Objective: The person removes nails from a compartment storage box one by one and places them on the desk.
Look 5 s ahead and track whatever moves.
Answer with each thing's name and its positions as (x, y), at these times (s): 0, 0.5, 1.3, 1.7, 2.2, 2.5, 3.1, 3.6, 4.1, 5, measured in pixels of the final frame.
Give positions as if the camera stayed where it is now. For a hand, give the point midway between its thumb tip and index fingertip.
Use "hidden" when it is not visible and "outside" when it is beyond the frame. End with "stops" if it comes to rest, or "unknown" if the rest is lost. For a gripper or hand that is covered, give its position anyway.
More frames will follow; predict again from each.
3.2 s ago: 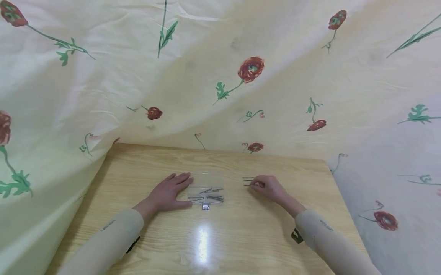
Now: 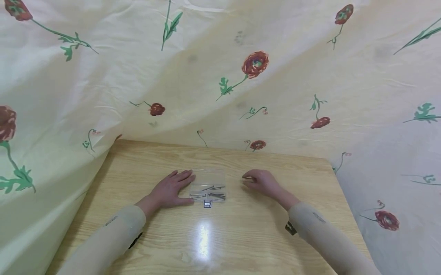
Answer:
thin dark metal nail: hidden hidden hidden hidden hidden hidden hidden (211, 185) (238, 175) (252, 188)
right hand: (250, 181) (225, 182) (216, 189) (215, 189) (213, 190) (214, 190) (219, 191) (218, 186) (249, 177) (264, 189)

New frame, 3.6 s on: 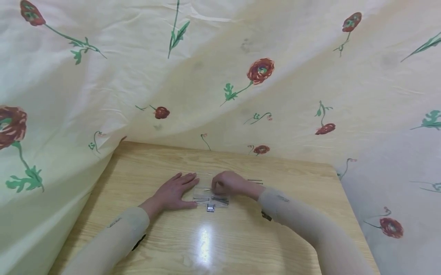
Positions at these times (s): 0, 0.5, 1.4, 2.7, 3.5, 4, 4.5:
thin dark metal nail: (214, 189) (241, 180) (255, 193) hidden hidden hidden hidden
right hand: (221, 190) (252, 182) (267, 194) (255, 190) (225, 191) stops

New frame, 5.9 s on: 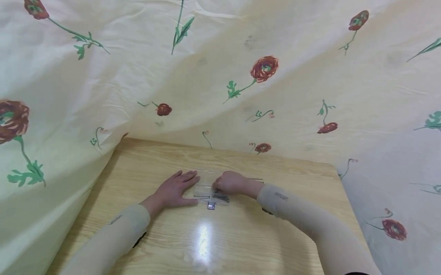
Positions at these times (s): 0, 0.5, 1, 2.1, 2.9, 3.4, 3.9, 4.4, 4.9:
thin dark metal nail: hidden (217, 187) (227, 176) (255, 191) (254, 190) hidden hidden hidden hidden
right hand: (225, 192) (224, 188) (235, 178) (263, 196) (262, 193) (247, 184) (227, 187) (226, 191) (225, 191)

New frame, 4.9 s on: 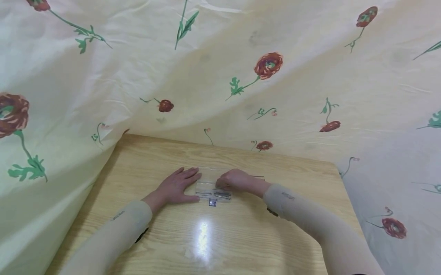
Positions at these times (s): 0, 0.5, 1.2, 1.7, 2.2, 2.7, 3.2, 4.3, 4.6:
thin dark metal nail: hidden hidden (232, 175) (257, 185) (257, 194) (257, 194) hidden hidden hidden
right hand: (226, 189) (225, 189) (240, 176) (266, 187) (266, 196) (267, 195) (255, 188) (216, 188) (217, 189)

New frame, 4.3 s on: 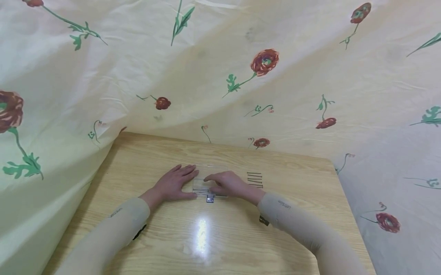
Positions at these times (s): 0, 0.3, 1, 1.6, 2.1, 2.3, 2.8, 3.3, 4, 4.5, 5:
thin dark metal nail: hidden hidden (200, 190) (199, 190) (199, 190) (200, 190) hidden hidden (218, 177) (252, 181) (257, 193)
right hand: (214, 185) (214, 186) (213, 188) (210, 190) (208, 192) (207, 192) (208, 193) (209, 192) (226, 178) (259, 184) (266, 194)

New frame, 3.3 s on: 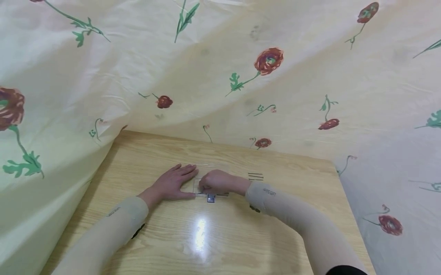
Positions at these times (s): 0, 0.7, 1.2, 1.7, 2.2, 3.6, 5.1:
thin dark metal nail: hidden (219, 176) (254, 181) (259, 193) (257, 195) hidden hidden
right hand: (210, 192) (228, 178) (261, 184) (267, 195) (267, 196) (225, 183) (210, 193)

